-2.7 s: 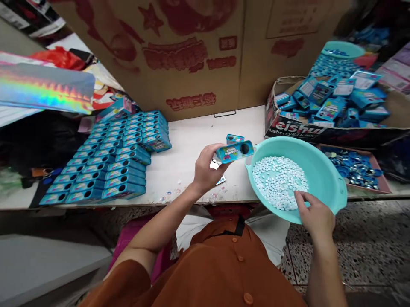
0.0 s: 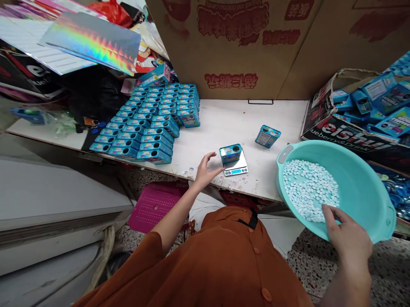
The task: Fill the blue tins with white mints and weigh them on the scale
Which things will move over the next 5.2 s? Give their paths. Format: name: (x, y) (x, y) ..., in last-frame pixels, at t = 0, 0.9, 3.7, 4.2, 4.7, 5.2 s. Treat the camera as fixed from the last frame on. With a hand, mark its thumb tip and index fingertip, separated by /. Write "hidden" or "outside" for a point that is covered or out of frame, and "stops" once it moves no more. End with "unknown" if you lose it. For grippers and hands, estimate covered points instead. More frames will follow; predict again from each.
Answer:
blue mint tin: (268, 136) (268, 136) (268, 136) (262, 137) (237, 152) (235, 152)
left hand: (223, 168)/(215, 154) (212, 169)/(205, 158) (242, 129)/(247, 111) (267, 138)/(266, 130) (243, 151)/(243, 137) (238, 143)/(233, 130)
right hand: (322, 207)/(323, 211) (288, 184)/(287, 190) (308, 210)/(303, 201) (329, 225)/(321, 217) (324, 215)/(318, 208) (327, 219)/(321, 213)

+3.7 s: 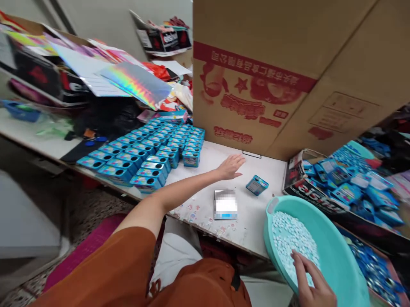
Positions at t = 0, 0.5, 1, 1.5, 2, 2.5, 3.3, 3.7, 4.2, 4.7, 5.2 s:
blue mint tin: (257, 185) (254, 185) (233, 195) (231, 195) (231, 195) (231, 195) (233, 194) (287, 203) (294, 210) (290, 208) (240, 193)
left hand: (240, 175)/(246, 162) (259, 187)/(259, 180) (240, 195)/(241, 183) (239, 188)/(235, 176) (211, 193)/(209, 185) (204, 195)/(210, 191) (236, 198)/(236, 188) (288, 210)/(288, 197) (295, 218)/(302, 211) (292, 218)/(294, 205) (244, 196)/(236, 187)
right hand: (299, 268)/(293, 258) (319, 289)/(311, 280) (313, 277)/(306, 268) (316, 281)/(310, 274) (296, 266)/(293, 261) (278, 253)/(274, 250) (321, 285)/(313, 277) (323, 285)/(317, 277) (324, 290)/(316, 282) (319, 289)/(313, 281) (318, 288)/(312, 280)

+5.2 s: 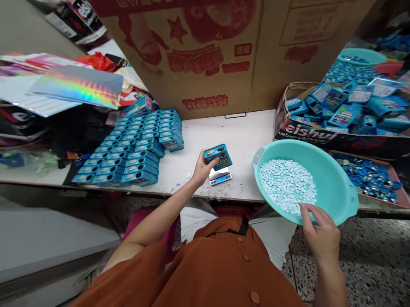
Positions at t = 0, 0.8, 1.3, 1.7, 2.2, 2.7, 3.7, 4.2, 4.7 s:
blue mint tin: (218, 156) (213, 161) (213, 161) (213, 161) (224, 146) (266, 153) (214, 160) stops
left hand: (220, 158)/(213, 152) (204, 174)/(194, 161) (193, 177)/(191, 172) (194, 177)/(192, 172) (224, 153)/(221, 142) (265, 159)/(274, 148) (214, 164)/(208, 159) (209, 171)/(198, 159) (200, 176)/(189, 167)
right hand: (303, 209)/(299, 205) (297, 207)/(297, 205) (284, 198)/(285, 197) (282, 198)/(283, 197) (288, 202)/(287, 198) (297, 205)/(292, 201) (291, 202)/(290, 199) stops

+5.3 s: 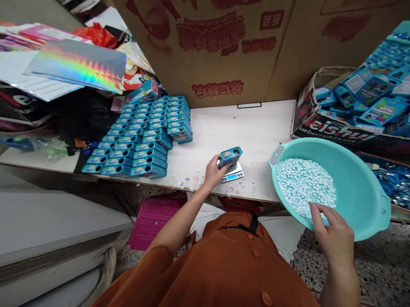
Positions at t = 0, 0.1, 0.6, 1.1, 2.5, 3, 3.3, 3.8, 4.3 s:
blue mint tin: (230, 157) (240, 153) (286, 162) (284, 159) (227, 160) stops
left hand: (231, 164)/(226, 155) (239, 160)/(236, 150) (282, 167)/(290, 156) (279, 166)/(284, 154) (226, 234)/(224, 215) unknown
right hand: (312, 209)/(310, 205) (312, 209)/(309, 205) (313, 209)/(307, 206) (313, 210)/(308, 206) (312, 209)/(309, 206) (309, 209)/(307, 206) (310, 206)/(308, 204) (288, 200)/(288, 197) (287, 200)/(290, 201)

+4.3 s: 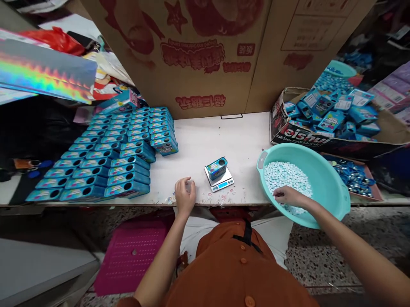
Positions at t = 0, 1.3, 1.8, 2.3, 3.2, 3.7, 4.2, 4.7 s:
right hand: (275, 201)/(278, 201) (280, 201)/(277, 201) (281, 186)/(284, 188) (232, 161)/(235, 161) (223, 162)/(220, 164) (223, 162)/(220, 162) (219, 160)/(219, 162) (220, 155)/(224, 157)

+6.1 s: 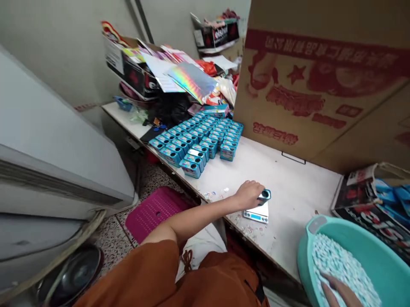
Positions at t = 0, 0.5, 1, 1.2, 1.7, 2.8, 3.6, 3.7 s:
blue mint tin: (263, 196) (222, 155) (213, 146) stops
left hand: (262, 200)/(262, 192) (221, 159)/(224, 152) (239, 165)/(244, 162) (233, 162)/(236, 159) (242, 179)/(238, 170) (245, 216)/(252, 201) (225, 228)/(238, 218) (226, 227)/(237, 218)

